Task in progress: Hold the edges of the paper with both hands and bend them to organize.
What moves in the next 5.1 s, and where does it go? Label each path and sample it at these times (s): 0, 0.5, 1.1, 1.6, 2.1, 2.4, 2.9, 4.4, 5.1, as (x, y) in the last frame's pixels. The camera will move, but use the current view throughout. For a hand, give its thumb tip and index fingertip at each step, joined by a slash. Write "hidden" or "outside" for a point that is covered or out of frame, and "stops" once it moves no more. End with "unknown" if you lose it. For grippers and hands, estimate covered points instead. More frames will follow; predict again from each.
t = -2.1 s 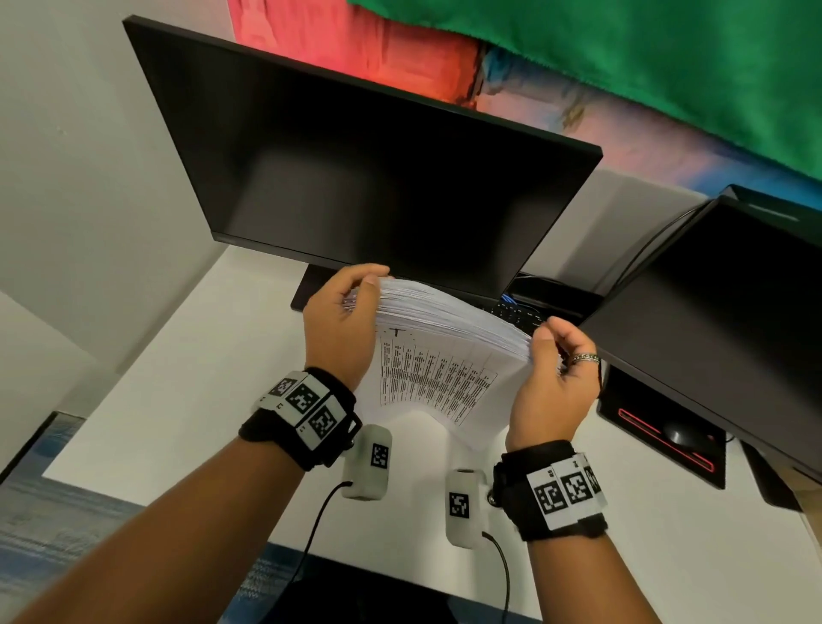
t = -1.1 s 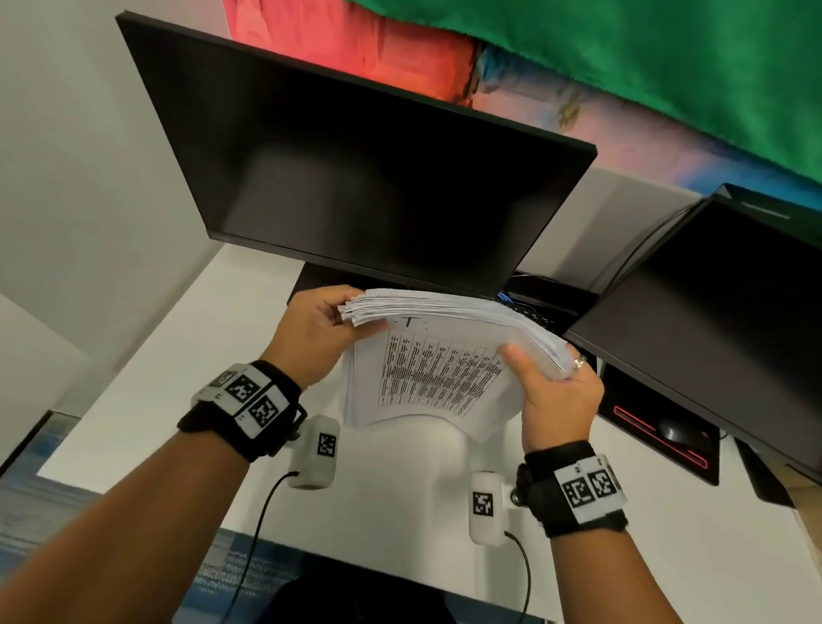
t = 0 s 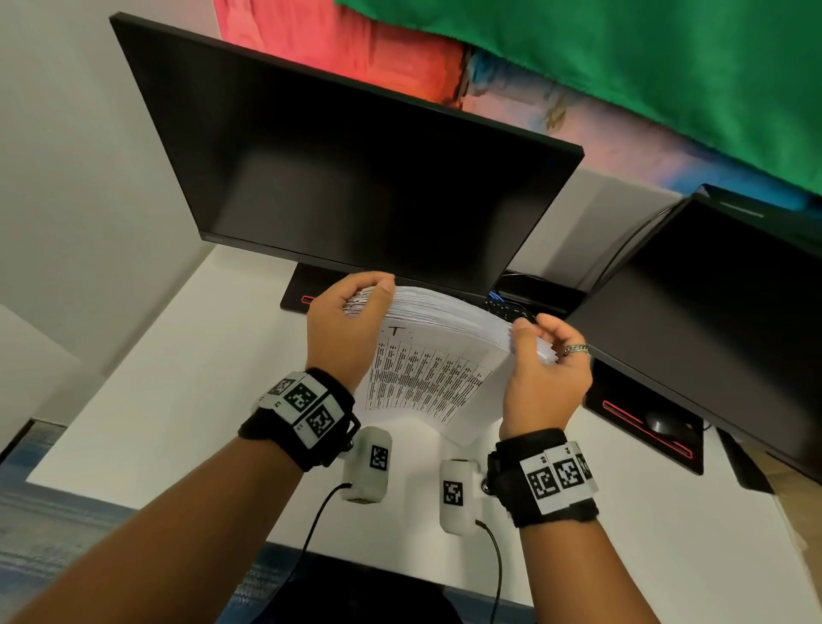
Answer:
stack of printed white paper: (430, 369) (432, 372) (434, 370) (456, 377) (458, 277) (485, 308) (469, 322) (440, 383) (445, 379)
left hand: (383, 279)/(391, 274) (381, 277)/(388, 274) (406, 335)/(377, 267) (450, 351)/(451, 294) (367, 289)/(367, 274) (360, 301)/(354, 284) (397, 318)/(386, 297) (370, 289)/(380, 291) (411, 353)/(394, 305)
right hand: (520, 320)/(539, 312) (536, 331)/(557, 321) (494, 353)/(554, 318) (467, 324)/(490, 322) (512, 341)/(525, 332) (542, 341)/(555, 313) (511, 351)/(536, 326) (545, 363)/(543, 354) (542, 354)/(562, 346)

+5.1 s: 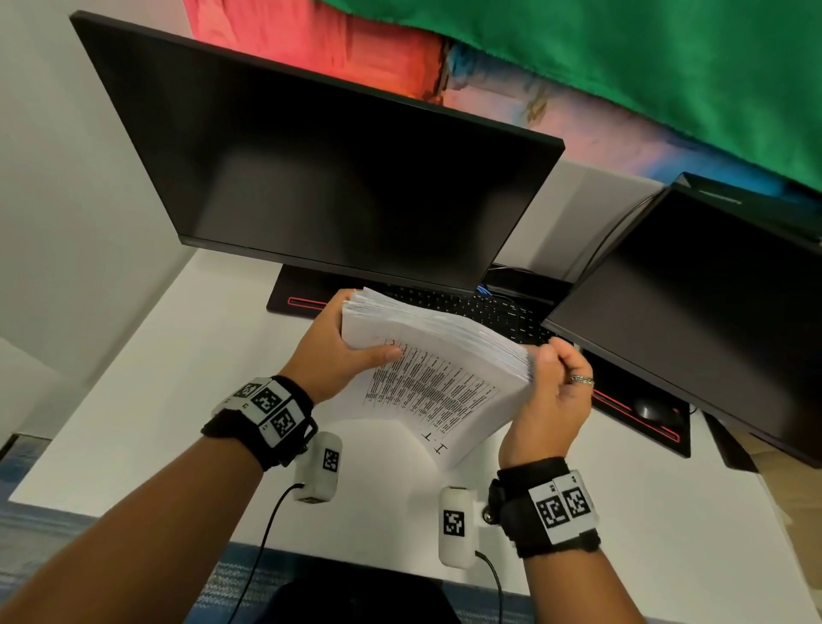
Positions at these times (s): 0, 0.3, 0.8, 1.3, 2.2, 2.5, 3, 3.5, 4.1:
stack of printed white paper: (434, 377) (439, 373) (438, 368) (434, 366) (420, 371) (419, 361) (413, 393) (401, 433) (426, 381)
left hand: (399, 353)/(381, 305) (390, 332)/(384, 311) (390, 327)/(373, 303) (413, 329)/(389, 318) (352, 355)/(352, 334) (358, 358)/(348, 347) (335, 364)/(334, 345) (336, 400)/(335, 389) (361, 368)/(341, 334)
right hand: (530, 349)/(549, 339) (495, 360)/(515, 356) (508, 350)/(547, 323) (497, 351)/(516, 345) (488, 367)/(495, 345) (471, 391)/(495, 375) (487, 390)/(501, 371) (466, 438)/(462, 431) (480, 399)/(503, 376)

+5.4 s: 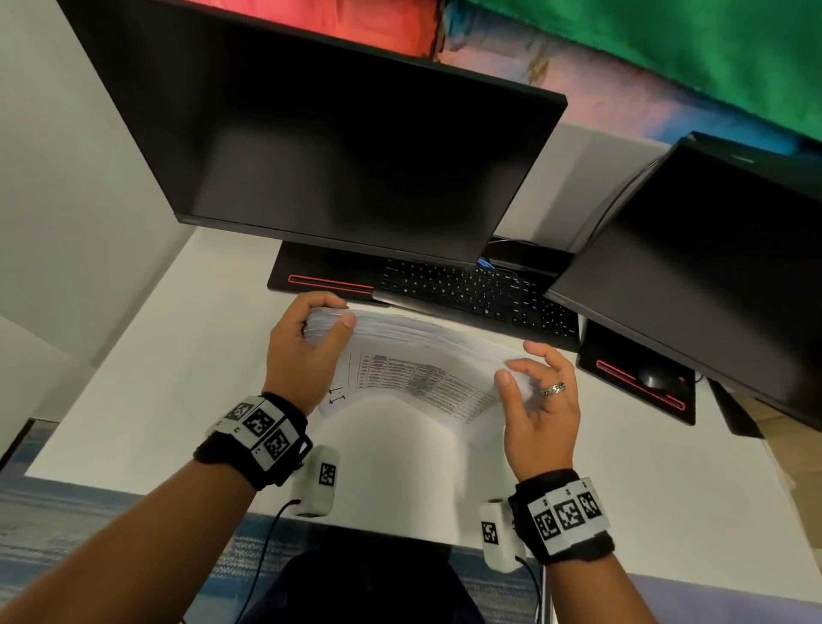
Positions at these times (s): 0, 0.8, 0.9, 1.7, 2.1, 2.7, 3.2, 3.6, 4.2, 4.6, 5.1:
stack of printed white paper: (419, 373) (421, 370) (422, 372) (422, 372) (421, 372) (425, 370) (426, 369) (427, 365) (425, 364) (426, 362) (427, 358)
left hand: (346, 314)/(343, 306) (338, 300)/(343, 297) (342, 301)/(346, 300) (340, 296)/(345, 295) (346, 295)/(355, 302) (360, 338)/(337, 289) (363, 336)/(350, 310) (370, 329)/(368, 311) (369, 335)/(368, 303) (370, 336)/(372, 309) (377, 327)/(369, 299)
right hand: (503, 374)/(507, 366) (524, 356)/(523, 352) (526, 357)/(525, 350) (516, 371)/(514, 366) (519, 367)/(514, 362) (496, 386)/(547, 344) (487, 381)/(522, 355) (488, 375)/(524, 354) (487, 373)/(522, 354) (488, 369)/(524, 350) (489, 368)/(526, 347)

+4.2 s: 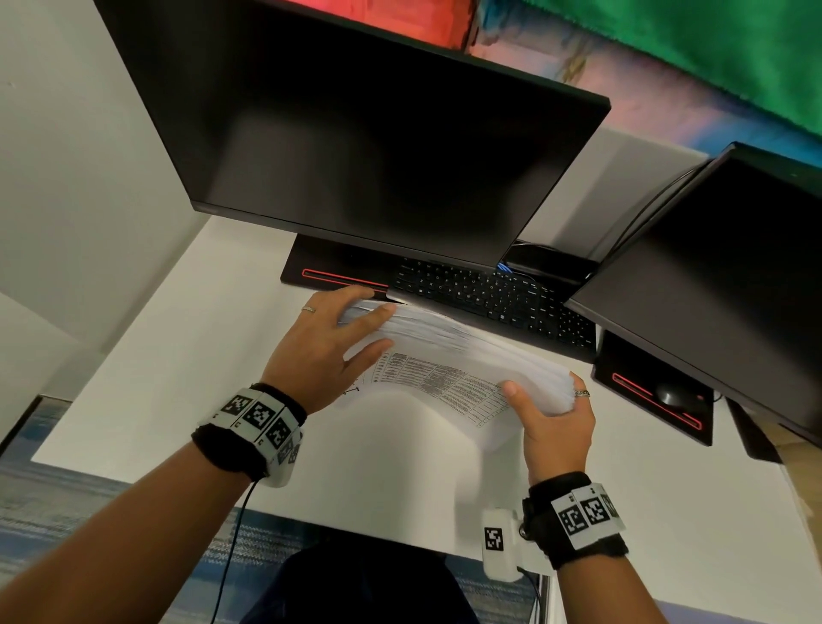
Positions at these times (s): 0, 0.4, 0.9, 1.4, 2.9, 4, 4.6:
stack of printed white paper: (442, 372) (443, 370) (445, 366) (446, 363) (462, 331) (467, 364) (468, 366)
left hand: (387, 340)/(386, 306) (388, 340)/(390, 312) (395, 332)/(387, 302) (367, 283)/(374, 275) (406, 302)/(320, 199) (434, 363)/(435, 321) (446, 350)/(442, 315)
right hand: (505, 385)/(541, 366) (506, 381)/(544, 362) (507, 379)/(547, 360) (502, 378)/(546, 354) (509, 335)/(523, 310) (542, 366)/(582, 320) (578, 345)/(579, 317)

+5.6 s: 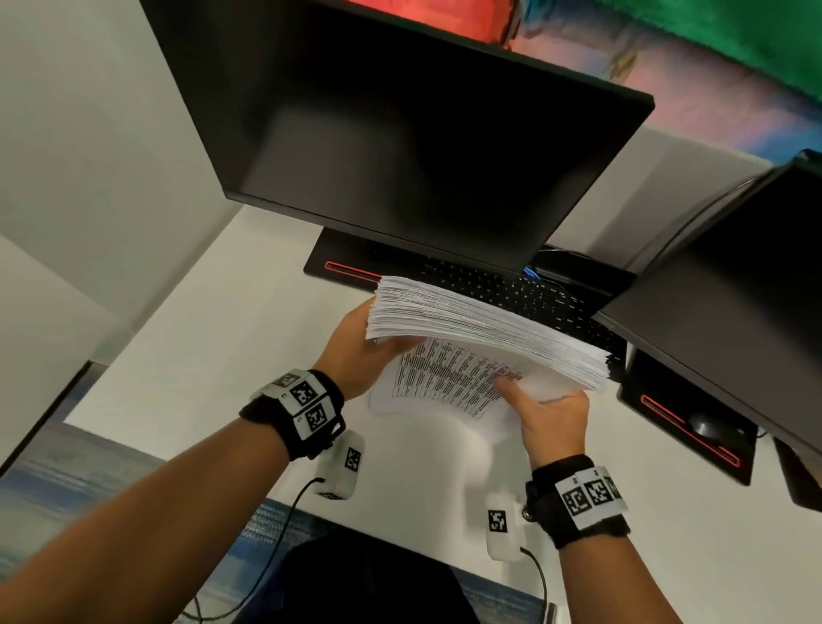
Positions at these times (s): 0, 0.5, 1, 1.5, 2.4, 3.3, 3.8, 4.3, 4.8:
stack of printed white paper: (462, 363) (466, 366) (454, 361) (458, 346) (449, 367) (454, 361) (456, 370) (432, 407) (487, 312)
left hand: (423, 328)/(428, 307) (410, 348)/(400, 332) (402, 338)/(384, 258) (454, 310)/(447, 276) (378, 312)/(375, 298) (400, 356)/(370, 291) (402, 348)/(388, 327) (377, 372)/(360, 349) (370, 320)/(362, 289)
right hand: (493, 381)/(507, 380) (484, 391)/(505, 380) (477, 397)/(506, 374) (479, 334)/(497, 322) (538, 379)/(570, 361) (518, 405)/(562, 365) (511, 399)/(532, 386) (494, 415)/(506, 407) (557, 374)/(572, 362)

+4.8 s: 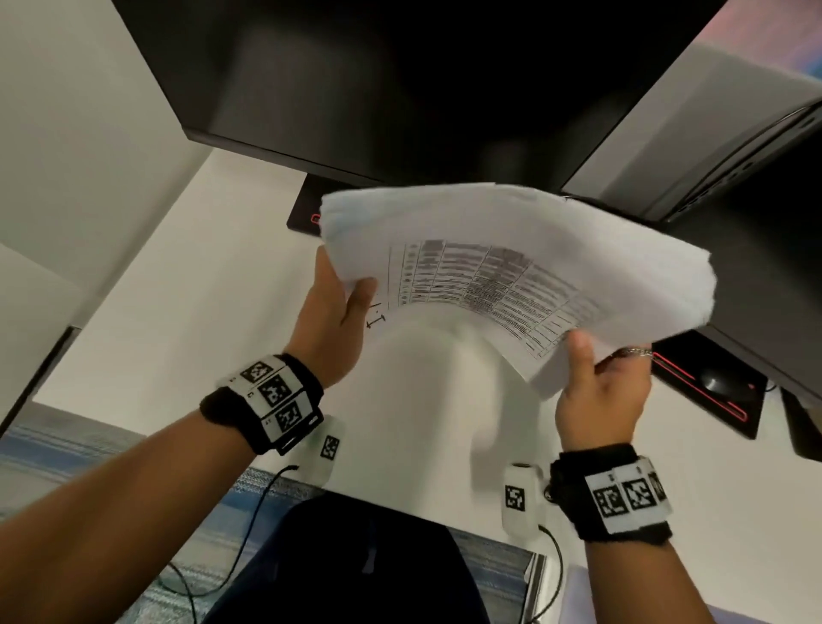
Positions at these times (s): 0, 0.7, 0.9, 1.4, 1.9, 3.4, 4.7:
stack of printed white paper: (498, 270) (464, 336) (468, 329) (498, 303) (490, 310) (472, 345) (319, 330)
left hand: (365, 283)/(355, 246) (367, 251)/(386, 245) (412, 290)/(388, 254) (433, 231)/(322, 111) (436, 311)/(428, 299) (416, 324)/(406, 298) (247, 298)/(257, 286)
right hand: (575, 339)/(591, 325) (598, 336)/(604, 317) (519, 328)/(561, 287) (546, 321)/(570, 292) (511, 347)/(541, 324) (500, 364)/(508, 374) (384, 336)/(389, 338)

